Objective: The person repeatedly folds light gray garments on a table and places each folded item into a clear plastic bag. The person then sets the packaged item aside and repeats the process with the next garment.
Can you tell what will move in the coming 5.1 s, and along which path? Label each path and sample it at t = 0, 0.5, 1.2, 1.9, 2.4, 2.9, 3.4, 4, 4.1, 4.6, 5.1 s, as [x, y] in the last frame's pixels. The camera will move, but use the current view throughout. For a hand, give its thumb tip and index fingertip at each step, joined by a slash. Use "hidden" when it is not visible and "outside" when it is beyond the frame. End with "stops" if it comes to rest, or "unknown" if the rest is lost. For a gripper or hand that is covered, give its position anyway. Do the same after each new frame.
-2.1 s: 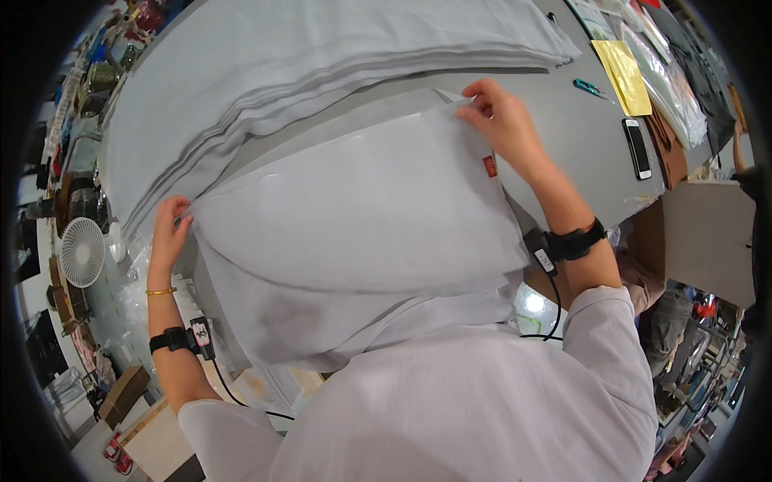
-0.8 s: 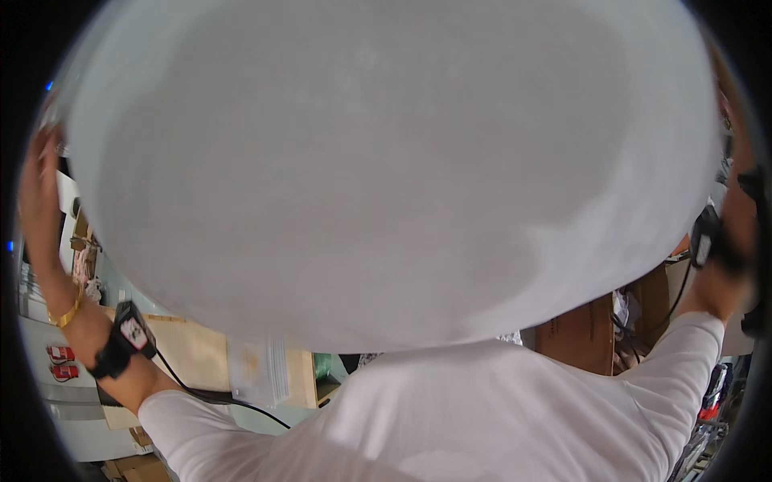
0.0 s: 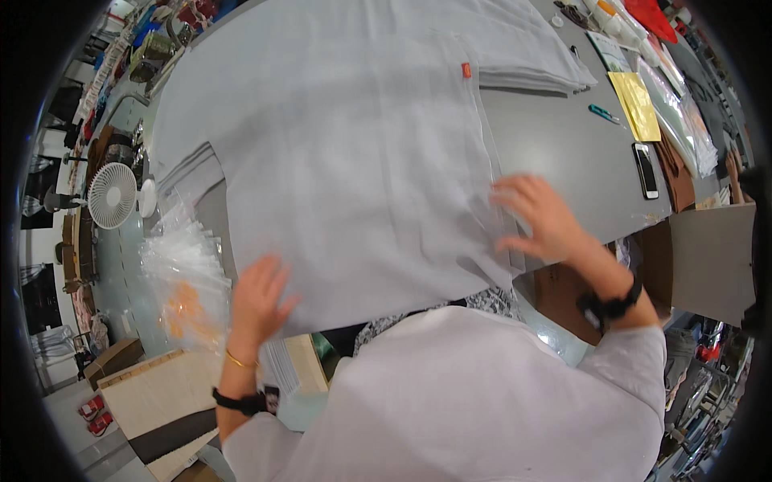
light gray garment: [359, 187] [370, 235] [366, 228] [353, 181] [401, 182] [340, 227] [345, 223] [347, 224] [345, 227] [338, 230] [338, 230]
left hand: [286, 289]/[278, 262] [269, 364]/[273, 355] [266, 330]/[258, 308] [230, 207]/[225, 213] [322, 234]/[300, 202] [293, 219]/[297, 212] [285, 206]/[278, 207] [313, 233]/[298, 210] [345, 257]/[321, 217] [264, 257]/[260, 250] [191, 246]/[190, 255]
right hand: [501, 234]/[492, 196] [532, 298]/[522, 288] [520, 263]/[515, 230] [466, 109]/[484, 115] [536, 122]/[538, 125] [316, 230]/[325, 203] [388, 220]/[386, 173] [382, 225]/[371, 181] [384, 218]/[374, 172] [359, 250]/[334, 221] [348, 234]/[327, 203]

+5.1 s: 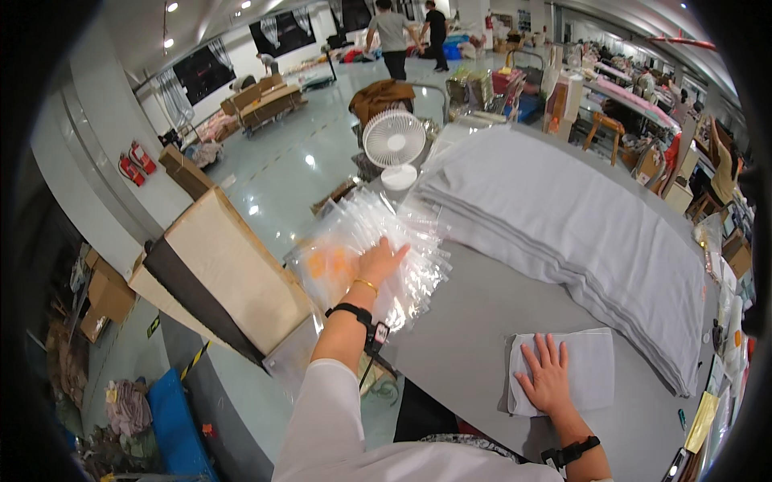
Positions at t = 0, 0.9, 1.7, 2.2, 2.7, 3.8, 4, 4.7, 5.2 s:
light gray garment: [564, 372] [564, 372] [559, 362] [555, 362] [539, 375] [550, 387] [540, 357] [531, 333] [523, 347]
clear plastic zip bag: [356, 253] [490, 421] [516, 269] [517, 277] [506, 294] [531, 336] [530, 344] [530, 326] [525, 346]
left hand: [398, 248]/[384, 249] [505, 408]/[505, 406] [473, 255]/[484, 237] [515, 310]/[516, 304] [511, 352]/[520, 326] [527, 372]/[552, 359] [528, 392]/[550, 374] [527, 417]/[529, 378] [504, 436]/[517, 399]
right hand: [517, 376]/[527, 346] [528, 423]/[538, 422] [573, 399]/[589, 372] [586, 369]/[595, 354] [505, 366]/[528, 338] [514, 374]/[524, 353] [526, 393]/[527, 361] [535, 366]/[531, 341] [510, 372]/[507, 356]

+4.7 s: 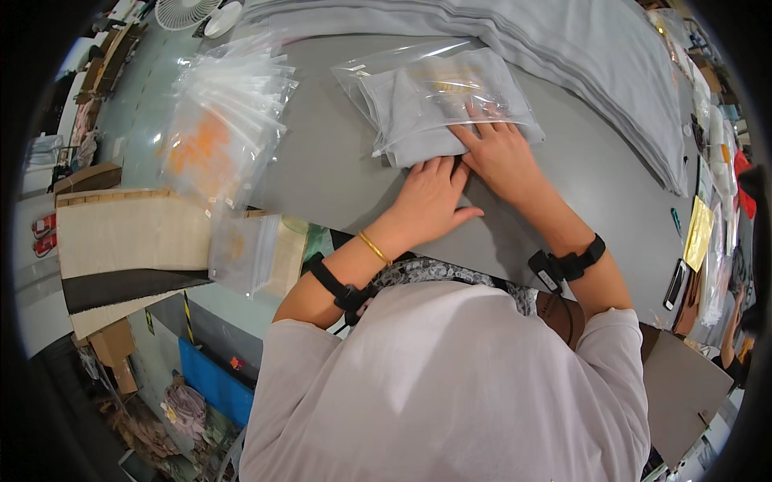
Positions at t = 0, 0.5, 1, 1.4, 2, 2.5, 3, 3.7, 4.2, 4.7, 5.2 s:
light gray garment: [440, 106] [433, 127] [440, 126] [441, 130] [445, 140] [456, 144] [449, 142] [445, 144] [453, 143] [444, 158] [235, 268]
clear plastic zip bag: [437, 99] [437, 125] [442, 124] [440, 130] [444, 140] [456, 144] [448, 142] [445, 144] [453, 143] [444, 158] [236, 268]
left hand: [477, 217]/[462, 165] [455, 248]/[452, 196] [457, 245]/[455, 191] [459, 248]/[458, 196] [450, 268]/[456, 216] [428, 217]/[432, 199] [446, 210]/[472, 157] [437, 227]/[455, 191] [426, 245]/[429, 238] [410, 256]/[410, 243] [199, 312]/[200, 288]
right hand: [466, 148]/[446, 117] [429, 164]/[419, 144] [383, 133]/[368, 105] [382, 144]/[356, 117] [396, 172]/[388, 130] [421, 203]/[420, 152] [453, 197]/[463, 133] [490, 166]/[510, 124] [451, 251]/[445, 235] [559, 162]/[555, 150] [453, 142]/[447, 120]

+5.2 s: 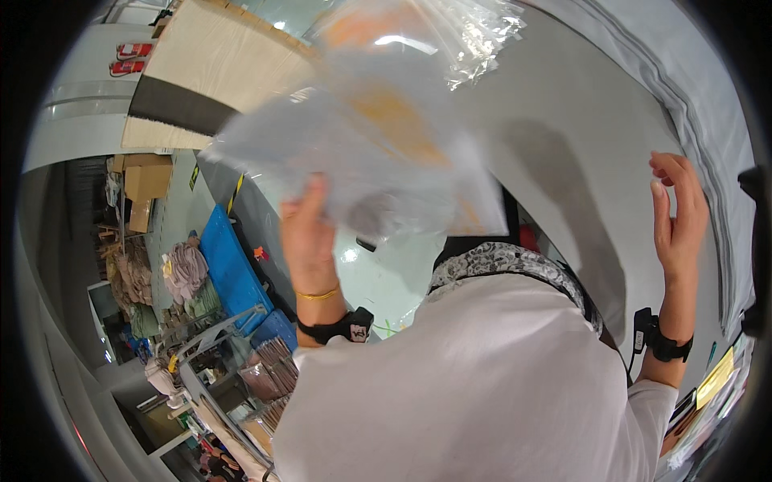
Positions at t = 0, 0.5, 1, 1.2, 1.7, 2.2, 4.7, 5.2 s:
light gray garment: [368, 157] [343, 146] stops
clear plastic zip bag: [368, 157] [343, 146] stops
light gray garment: [700, 78] [700, 78] [700, 78] [700, 78] [729, 126] hidden [659, 127] [668, 118]
left hand: [312, 176]/[326, 152] [347, 163]/[361, 158] [375, 173]/[379, 173] [364, 166]/[368, 168] [466, 38]/[471, 51] [708, 107]/[705, 137] unknown
right hand: [653, 180]/[658, 161] [618, 210]/[622, 205] [609, 211]/[611, 203] [624, 210]/[627, 209] [719, 210]/[722, 205] [747, 211]/[749, 205] unknown

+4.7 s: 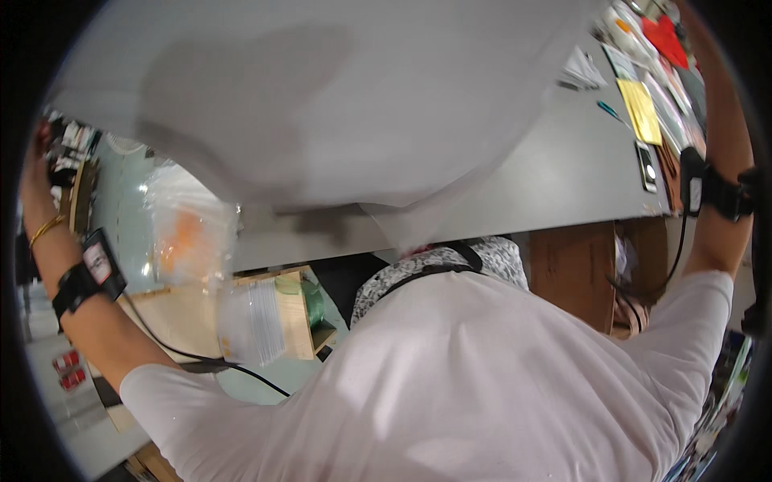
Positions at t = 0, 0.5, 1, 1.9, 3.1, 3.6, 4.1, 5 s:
light gray garment: [344, 96] [351, 75] outside [403, 139] [403, 122] [384, 136] [401, 127] [401, 127]
right hand: outside [629, 105]/[621, 93] [703, 115]/[700, 84] [513, 129]/[514, 134] [512, 136]/[526, 134] [361, 160]/[366, 134] [430, 168]/[417, 123] [322, 187]/[303, 178]

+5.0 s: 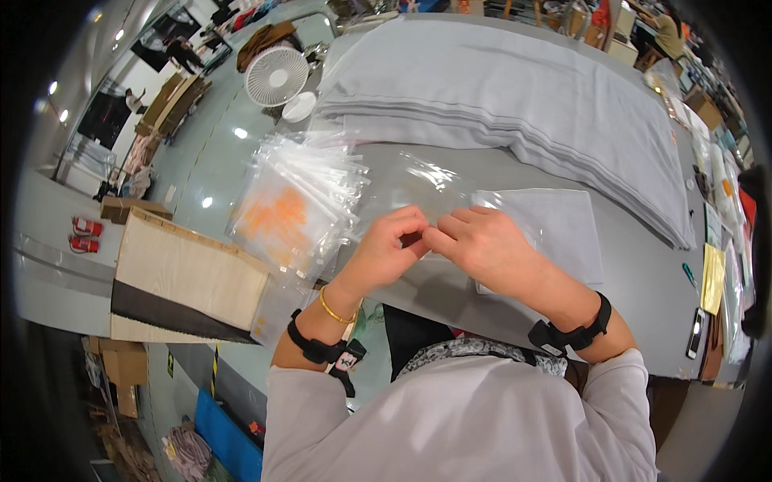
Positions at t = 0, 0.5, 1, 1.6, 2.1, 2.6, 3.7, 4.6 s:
light gray garment: [543, 235] [543, 235] [526, 241] [547, 276] [491, 236] [474, 223] stops
clear plastic zip bag: [440, 199] [484, 295] [473, 126] [458, 213] [479, 206] [469, 212] [473, 222] [473, 222]
left hand: [430, 244]/[433, 239] [410, 270]/[418, 258] [487, 203]/[484, 177] [472, 264]/[484, 251] [480, 250]/[513, 236] [508, 321]/[505, 272] [417, 288]/[418, 282] [428, 293]/[432, 286]
right hand: [455, 256]/[445, 241] [553, 308]/[565, 299] [541, 243]/[562, 215] [528, 269]/[535, 251] [470, 250]/[480, 214] [485, 256]/[462, 235] [464, 297]/[444, 269] [478, 299]/[478, 273]

